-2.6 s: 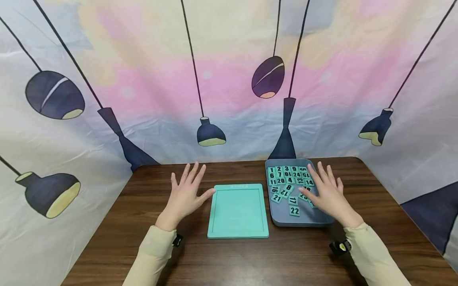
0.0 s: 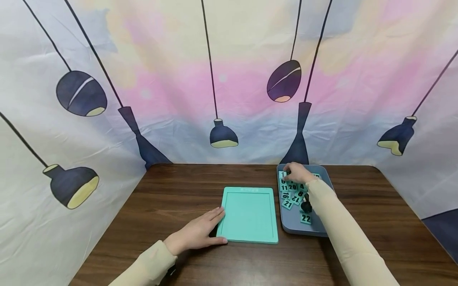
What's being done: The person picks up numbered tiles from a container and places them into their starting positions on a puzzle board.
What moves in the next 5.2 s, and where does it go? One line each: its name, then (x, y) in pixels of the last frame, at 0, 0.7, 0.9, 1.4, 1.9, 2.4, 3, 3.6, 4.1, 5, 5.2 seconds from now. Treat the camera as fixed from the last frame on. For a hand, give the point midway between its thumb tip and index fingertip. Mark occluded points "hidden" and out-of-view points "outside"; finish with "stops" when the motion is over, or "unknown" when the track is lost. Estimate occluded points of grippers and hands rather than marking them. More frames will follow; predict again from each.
mint green number 1 tile: (283, 175) (282, 175) (282, 172) (279, 167) (255, 173) (241, 192) (235, 195) (230, 196) stops
right hand: (277, 175) (279, 171) (280, 169) (277, 162) (252, 169) (238, 187) (232, 193) (227, 194) (240, 178) (286, 170) (287, 178)

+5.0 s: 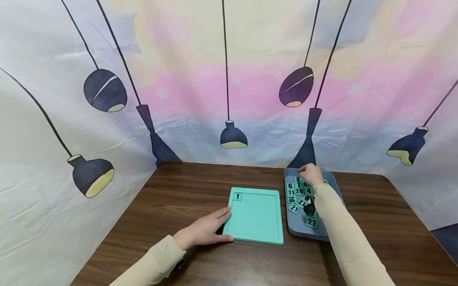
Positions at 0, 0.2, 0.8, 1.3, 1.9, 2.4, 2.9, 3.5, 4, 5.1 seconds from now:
mint green number 2 tile: (298, 180) (297, 180) (295, 180) (289, 179) (289, 180) (289, 179) (291, 173) (260, 180) (250, 194) (247, 196)
right hand: (293, 174) (294, 181) (290, 183) (286, 183) (283, 179) (285, 179) (288, 173) (256, 180) (244, 194) (253, 183)

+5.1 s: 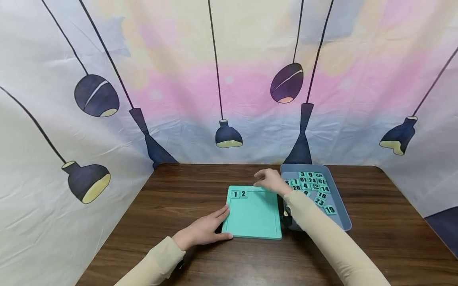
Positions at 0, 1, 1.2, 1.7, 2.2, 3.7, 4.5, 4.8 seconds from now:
mint green number 3 tile: (302, 174) (302, 174) (302, 174) (301, 174) (299, 174) (298, 177) (286, 171) (272, 176)
right hand: (249, 181) (303, 170) (302, 172) (297, 174) (295, 174) (292, 176) (283, 171) (268, 175)

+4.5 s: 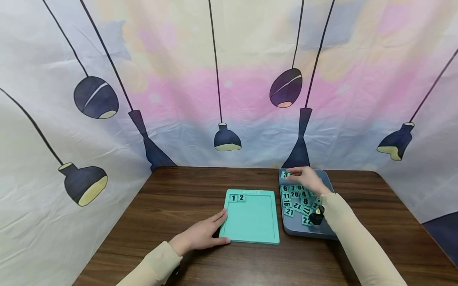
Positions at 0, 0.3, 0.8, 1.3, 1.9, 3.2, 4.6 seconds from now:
mint green number 3 tile: (285, 175) (271, 179) (255, 192) (249, 198) stops
right hand: (281, 175) (266, 179) (249, 191) (243, 198) (245, 197) (301, 182) (300, 197)

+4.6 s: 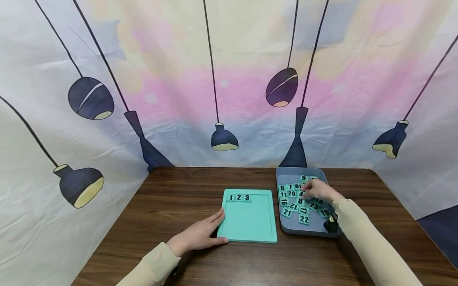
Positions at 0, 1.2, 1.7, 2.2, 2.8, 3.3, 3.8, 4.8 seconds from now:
mint green number 4 tile: (301, 194) (284, 172) (260, 182) (255, 191) (255, 197) stops
right hand: (297, 196) (282, 169) (256, 178) (251, 188) (252, 195) (251, 197) (257, 185) (304, 173)

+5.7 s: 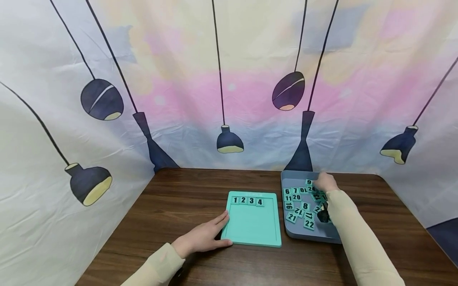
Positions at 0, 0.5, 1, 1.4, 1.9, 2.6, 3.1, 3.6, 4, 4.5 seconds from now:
mint green number 5 tile: (318, 182) (315, 182) (314, 182) (314, 183) (314, 182) (313, 179) (309, 172) (282, 168) (269, 176) (266, 193)
right hand: (313, 185) (312, 184) (312, 182) (311, 181) (311, 182) (309, 178) (305, 169) (280, 165) (266, 171) (261, 189)

